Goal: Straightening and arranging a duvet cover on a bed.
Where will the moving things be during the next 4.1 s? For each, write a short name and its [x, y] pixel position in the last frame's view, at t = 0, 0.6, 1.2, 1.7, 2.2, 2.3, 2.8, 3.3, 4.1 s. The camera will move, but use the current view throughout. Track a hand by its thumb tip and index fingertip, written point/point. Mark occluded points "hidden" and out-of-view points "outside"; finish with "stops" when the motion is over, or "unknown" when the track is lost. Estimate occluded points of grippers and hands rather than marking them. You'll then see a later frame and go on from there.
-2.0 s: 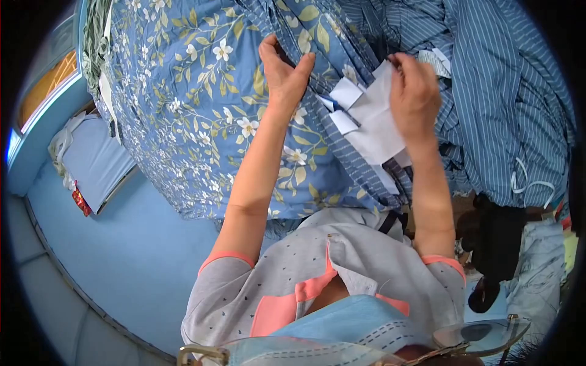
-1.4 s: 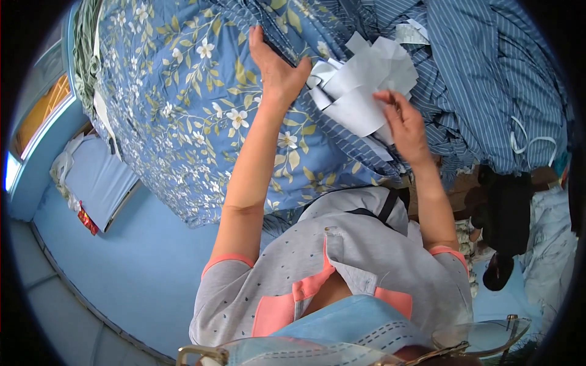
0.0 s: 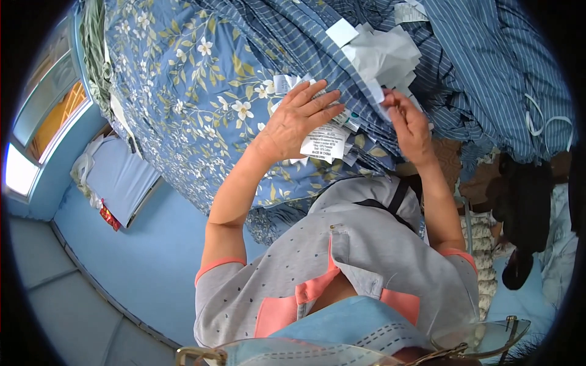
stack of blue floral and striped duvet covers with white labels: [252, 96] [245, 94] [243, 84] [247, 78] [242, 73] [242, 70] [239, 72] [229, 76] [231, 62]
left hand: [315, 135]/[342, 106] [338, 89]/[334, 71] [319, 119]/[332, 106] [334, 102]/[334, 70] [303, 74]/[299, 47] [301, 63]/[299, 35] [292, 83]/[305, 68] [291, 90]/[298, 75] [280, 44]/[273, 38]
right hand: [391, 108]/[383, 100] [348, 161]/[341, 151] [392, 94]/[386, 89] [379, 107]/[375, 103] [338, 63]/[336, 58] [333, 76]/[331, 71] [353, 32]/[353, 33] [328, 49]/[321, 49] [343, 19]/[342, 21]

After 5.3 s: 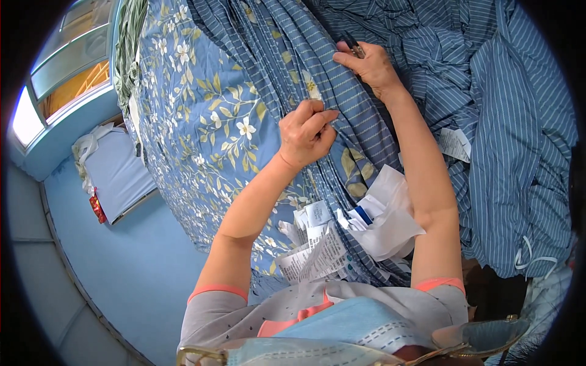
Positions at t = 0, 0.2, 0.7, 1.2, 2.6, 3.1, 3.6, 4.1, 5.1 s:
stack of blue floral and striped duvet covers with white labels: [270, 142] [272, 143] [275, 139] [271, 141] [292, 156] [284, 150] [287, 155] [298, 156] [311, 175]
small black thread snips: [353, 47] [363, 43] [395, 101] [386, 110] [415, 128] [391, 97] [404, 130] [419, 188] [436, 239]
left hand: [325, 123]/[335, 115] [324, 124]/[335, 116] [326, 126]/[336, 116] [341, 120]/[354, 110] [339, 124]/[340, 115] [338, 123]/[340, 116] [337, 124]/[337, 118] [373, 138]/[377, 134] [359, 223]/[366, 222]
right hand: [339, 55]/[342, 56] [348, 46]/[352, 51] [373, 105]/[375, 108] [362, 116]/[363, 104] [399, 133]/[400, 123] [378, 96]/[384, 104] [390, 129]/[392, 126] [409, 205]/[410, 199] [428, 232]/[426, 225]

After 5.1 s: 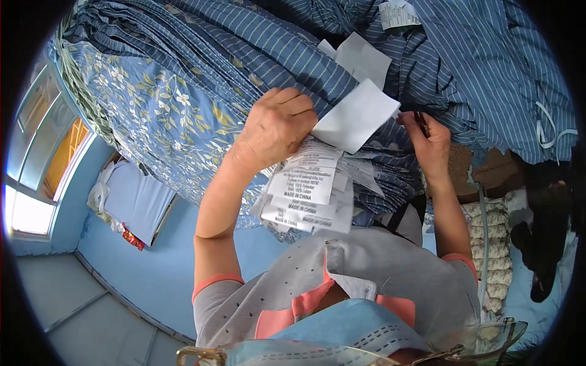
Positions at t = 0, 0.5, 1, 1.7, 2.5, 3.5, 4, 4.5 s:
stack of blue floral and striped duvet covers with white labels: [233, 105] [236, 100] [233, 97] [255, 101] [257, 108] stops
small black thread snips: [421, 123] [359, 72] [383, 67] [423, 114] [384, 88] [396, 94] [370, 95] [398, 92]
left hand: [306, 130]/[310, 125] [332, 155]/[344, 140] [334, 149]/[341, 137] [332, 152]/[337, 142] [337, 155]/[340, 147] stops
right hand: [406, 116]/[402, 110] [348, 80]/[352, 73] [373, 60]/[377, 60] [409, 110]/[409, 107] [378, 91]/[384, 90] [382, 95]/[385, 93] [366, 98]/[372, 96] [384, 90]/[388, 86]

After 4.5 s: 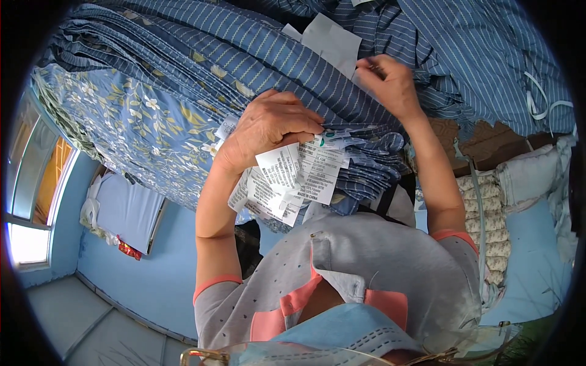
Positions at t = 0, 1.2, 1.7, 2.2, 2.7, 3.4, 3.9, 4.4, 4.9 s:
stack of blue floral and striped duvet covers with white labels: [220, 101] [220, 102] [222, 101] [224, 102] [222, 100] [230, 105] [250, 135] [275, 175] [282, 180]
small black thread snips: [375, 69] [367, 64] [364, 79] [360, 82] [356, 83] [415, 78] [417, 125] [443, 144] [421, 142]
left hand: [313, 141]/[316, 130] [315, 138]/[316, 129] [316, 139]/[318, 128] [317, 139]/[317, 129] [316, 140]/[316, 128] [311, 139]/[313, 129] [330, 140]/[330, 129] [373, 134]/[359, 120] [396, 137]/[397, 121]
right hand: [360, 68]/[364, 64] [357, 65]/[365, 61] [365, 85]/[363, 72] [359, 88]/[357, 73] [353, 89]/[351, 77] [407, 79]/[399, 79] [407, 130]/[400, 125] [430, 144]/[427, 152] [408, 143]/[416, 142]

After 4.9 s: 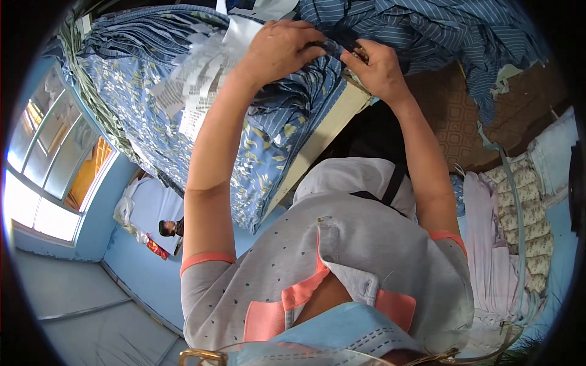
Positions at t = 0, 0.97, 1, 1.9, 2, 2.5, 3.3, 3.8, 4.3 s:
stack of blue floral and striped duvet covers with white labels: [211, 99] [219, 104] [219, 105] [216, 107] [217, 108] [216, 109] [221, 119] stops
small black thread snips: [359, 54] [379, 78] [379, 78] [358, 61] [358, 61] [361, 68] [364, 66] [368, 85] [350, 88]
left hand: [320, 50]/[318, 39] [351, 60]/[349, 55] [350, 61]/[348, 57] [344, 50]/[344, 47] [344, 49]/[343, 47] [324, 46]/[327, 30] [332, 92]/[330, 85] [334, 95]/[334, 94] [339, 104]/[338, 106]
right hand: [341, 57]/[357, 58] [383, 80]/[377, 72] [384, 82]/[376, 73] [353, 67]/[357, 55] [353, 66]/[357, 55] [362, 74]/[363, 64] [345, 72]/[349, 80] [350, 90]/[352, 93] [351, 92]/[351, 83]

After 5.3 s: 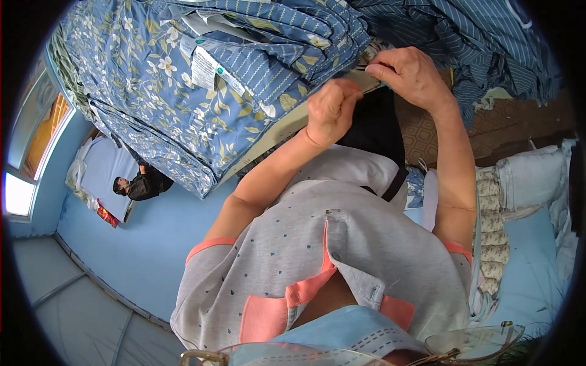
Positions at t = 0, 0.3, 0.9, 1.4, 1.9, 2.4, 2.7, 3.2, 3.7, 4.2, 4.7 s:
stack of blue floral and striped duvet covers with white labels: [201, 78] [201, 78] [202, 63] [198, 58] [200, 65] [201, 76] [202, 77] [201, 83] stops
small black thread snips: [364, 68] [388, 52] [399, 49] [364, 54] [391, 66] [404, 78] [348, 56] [402, 81] [371, 79] [343, 62] [345, 63]
left hand: [354, 93]/[353, 96] [386, 130]/[390, 120] [340, 47]/[336, 28] [322, 40]/[313, 22] [323, 56]/[350, 47] [311, 51]/[335, 35] [308, 50]/[333, 30] [324, 55]/[346, 43] [345, 59]/[345, 54] [332, 50]/[334, 51] [331, 55]/[336, 52]
right hand: [370, 67]/[380, 67] [380, 60]/[384, 57] [382, 40]/[373, 36] [350, 53]/[354, 48] [374, 61]/[377, 57] [387, 66]/[393, 65] [350, 62]/[358, 56] [386, 69]/[389, 71] [363, 76]/[368, 69] [343, 72]/[351, 61] [345, 71]/[351, 62]

